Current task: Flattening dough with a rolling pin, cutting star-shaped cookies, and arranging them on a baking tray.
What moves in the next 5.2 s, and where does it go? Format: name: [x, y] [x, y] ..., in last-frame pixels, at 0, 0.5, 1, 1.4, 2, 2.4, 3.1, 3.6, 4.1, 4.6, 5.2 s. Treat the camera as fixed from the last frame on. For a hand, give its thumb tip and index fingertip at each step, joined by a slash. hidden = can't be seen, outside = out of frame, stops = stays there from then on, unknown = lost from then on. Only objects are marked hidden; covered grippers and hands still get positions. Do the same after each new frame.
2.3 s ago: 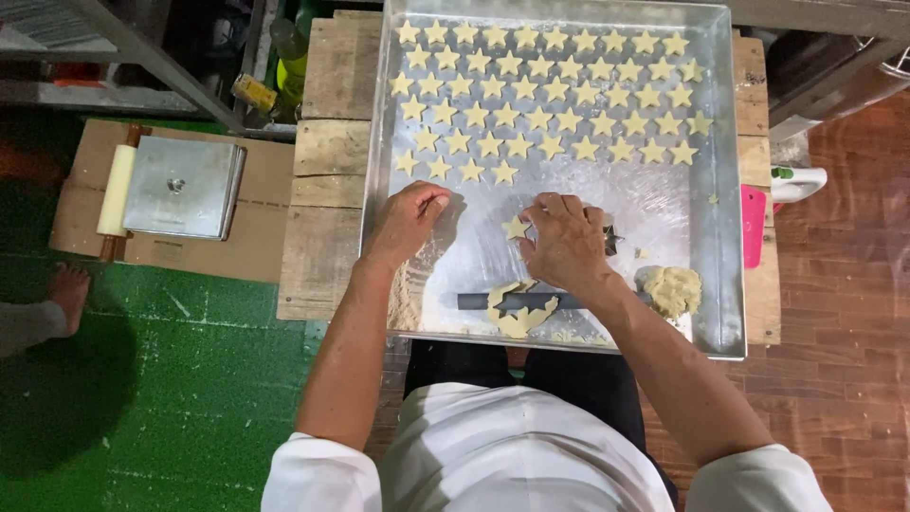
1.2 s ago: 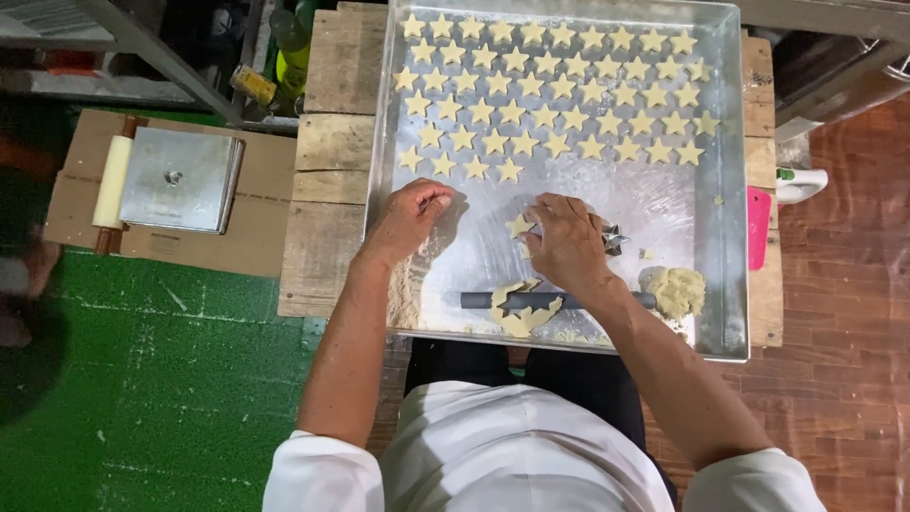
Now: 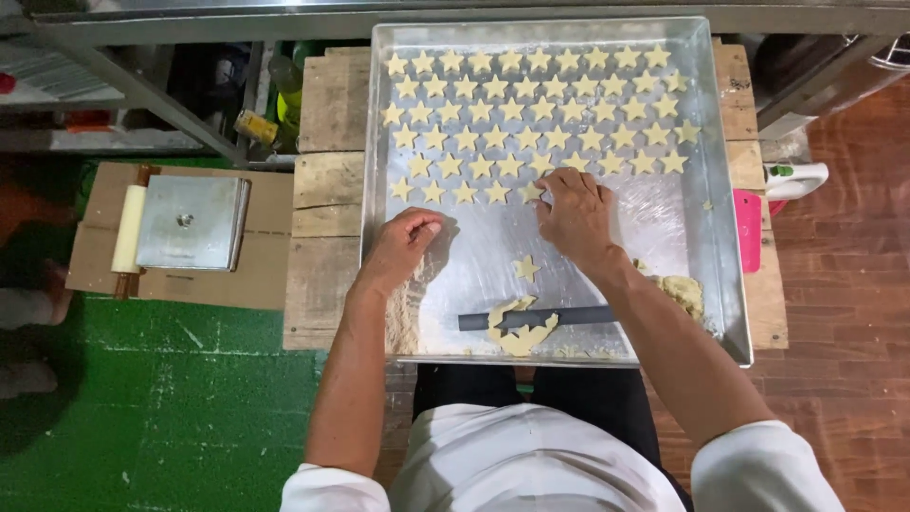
star-shaped dough cookie: [526, 267] [526, 267] [526, 267] [526, 267] [526, 267] [525, 267] [576, 207] [574, 210] [565, 200] [562, 191] [561, 191]
right hand: [540, 205]/[539, 188] [540, 204]/[538, 190] [538, 205]/[538, 186] [537, 263]/[529, 246] [580, 254]/[578, 245] [536, 275]/[526, 258] [588, 230]/[579, 213] [589, 227]/[591, 215] [580, 216]/[578, 197] [574, 203]/[573, 187] [572, 203]/[571, 188]

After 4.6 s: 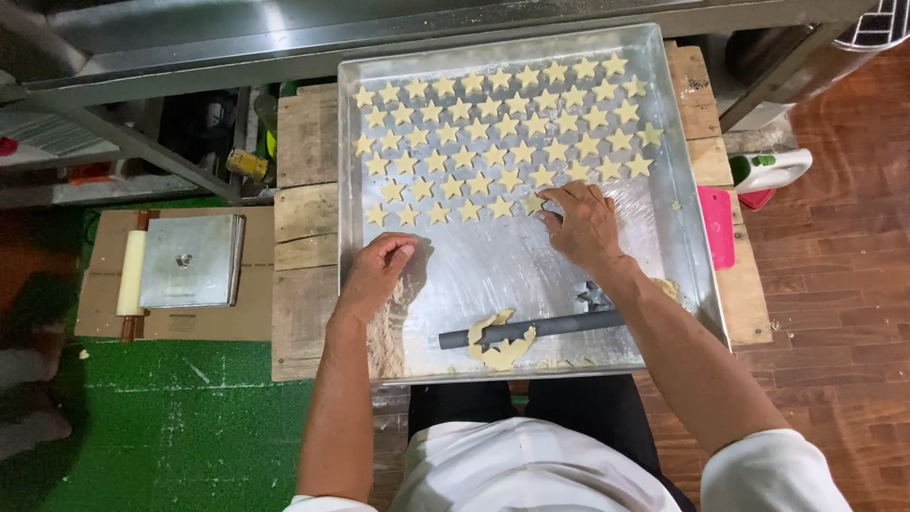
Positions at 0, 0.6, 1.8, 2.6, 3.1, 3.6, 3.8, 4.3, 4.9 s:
small piece of scrap dough: [500, 344] [500, 344] [500, 344] [503, 343] [519, 272] [547, 286] [525, 284] [548, 279] [555, 262]
left hand: [411, 249]/[419, 246] [410, 247]/[418, 244] [414, 249]/[421, 246] [483, 332]/[490, 319] [507, 274]/[509, 251] [546, 304]/[528, 262] [554, 312]/[509, 256] [544, 287]/[548, 246] [569, 281]/[561, 231]
right hand: [545, 215]/[543, 198] [543, 215]/[541, 199] [577, 254]/[569, 244] [613, 269]/[597, 263] [538, 286]/[533, 284] [577, 237]/[551, 263] [572, 239]/[551, 253] [560, 241]/[527, 241] [550, 230]/[538, 204]

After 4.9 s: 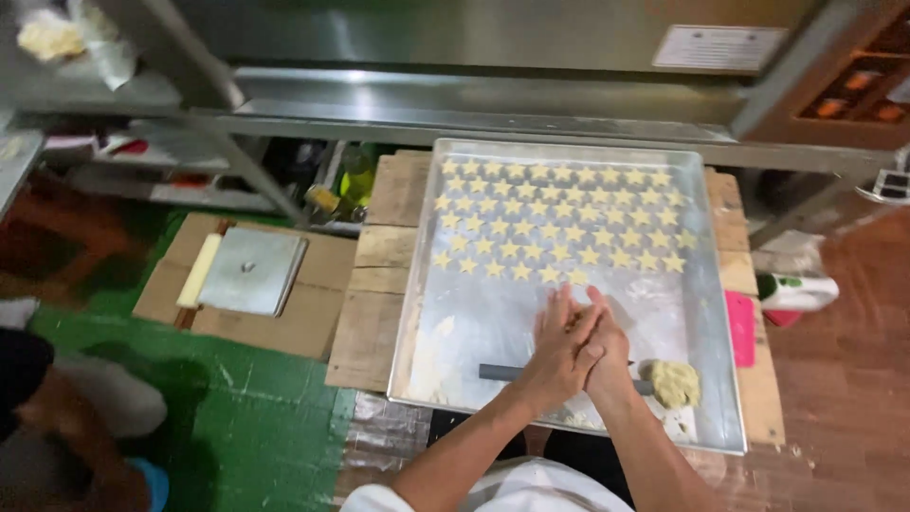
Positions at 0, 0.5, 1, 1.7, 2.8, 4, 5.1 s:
small piece of scrap dough: [592, 329] [598, 317] [581, 334] [577, 326] [576, 341] [574, 330] [578, 321]
left hand: [603, 344]/[601, 303] [590, 311]/[593, 338] [543, 297]/[580, 281] [571, 317]/[575, 307] [572, 332]/[574, 325] [564, 319]/[572, 344] [569, 325]/[575, 319]
right hand: [594, 299]/[585, 277] [627, 313]/[619, 289] [575, 345]/[581, 313] [584, 348]/[593, 303] [586, 337]/[579, 332] [576, 334]/[576, 313] [589, 319]/[592, 313]

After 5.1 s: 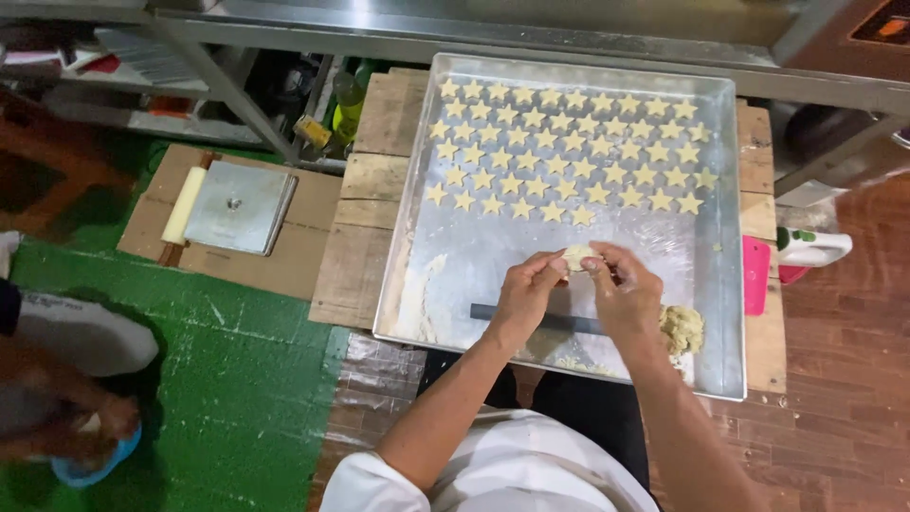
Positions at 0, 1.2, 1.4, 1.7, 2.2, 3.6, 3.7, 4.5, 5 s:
small piece of scrap dough: [577, 259] [573, 261] [570, 277] [577, 281] [574, 288] [566, 271] [569, 276] [575, 275] [562, 271]
left hand: [567, 262]/[574, 257] [570, 275]/[561, 244] [559, 268]/[572, 266] [559, 269]/[571, 263] [576, 278]/[579, 276] [562, 268]/[563, 254] [563, 263]/[569, 258] [581, 287]/[575, 276] [577, 288]/[566, 258]
right hand: [589, 257]/[593, 251] [582, 267]/[579, 259] [572, 290]/[576, 279] [569, 300]/[575, 281] [565, 298]/[584, 268] [567, 281]/[572, 266] [570, 280]/[574, 267] [585, 275]/[584, 260] [563, 281]/[558, 266]

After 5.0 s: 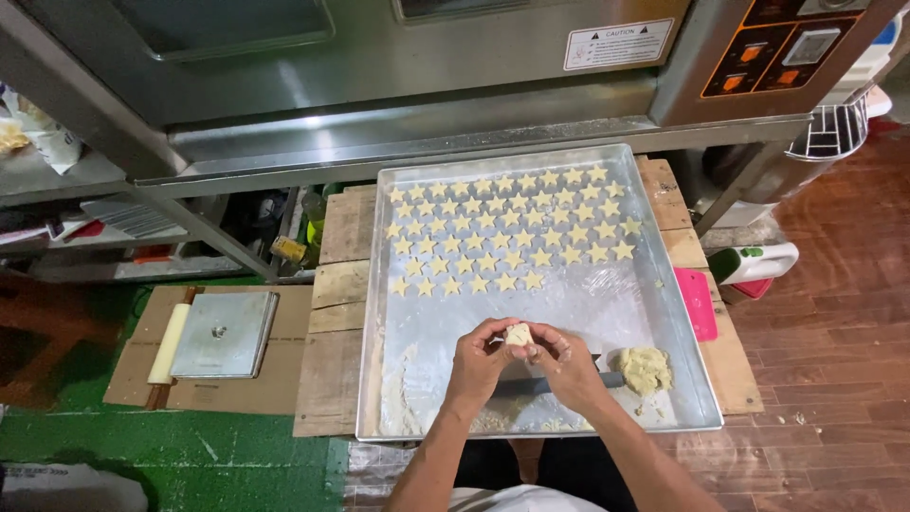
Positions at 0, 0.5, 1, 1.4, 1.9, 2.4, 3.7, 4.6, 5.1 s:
small piece of scrap dough: [519, 336] [522, 355] [516, 355] [506, 321] [516, 326] [516, 313] [511, 340] [525, 310] [514, 320]
left hand: [533, 349]/[520, 323] [505, 331]/[521, 358] [500, 335]/[514, 344] [499, 320]/[508, 317] [521, 341]/[525, 323] [517, 321]/[504, 306] [503, 319]/[500, 332] [519, 315]/[524, 328] [504, 313]/[511, 313]
right hand: [522, 344]/[517, 331] [514, 377]/[524, 338] [515, 362]/[519, 349] [503, 334]/[504, 317] [520, 327]/[515, 314] [521, 323]/[514, 299] [504, 359]/[506, 327] [521, 323]/[525, 292] [514, 327]/[516, 310]

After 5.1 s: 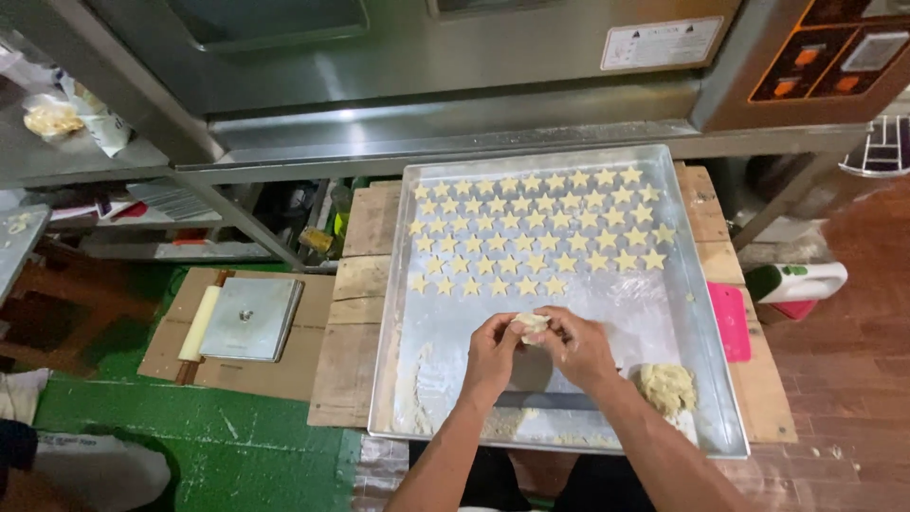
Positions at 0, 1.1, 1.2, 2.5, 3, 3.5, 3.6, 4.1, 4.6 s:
left hand: [522, 319]/[529, 320] [526, 331]/[535, 338] [529, 335]/[531, 345] [524, 333]/[524, 353] [524, 332]/[528, 315] [536, 335]/[535, 333] [519, 317]/[533, 315] [533, 334]/[524, 308] [514, 317]/[532, 327]
right hand: [532, 334]/[535, 316] [536, 340]/[531, 321] [544, 336]/[539, 338] [549, 326]/[532, 307] [528, 349]/[526, 322] [536, 341]/[538, 329] [537, 329]/[541, 313] [534, 338]/[532, 310] [531, 338]/[541, 332]

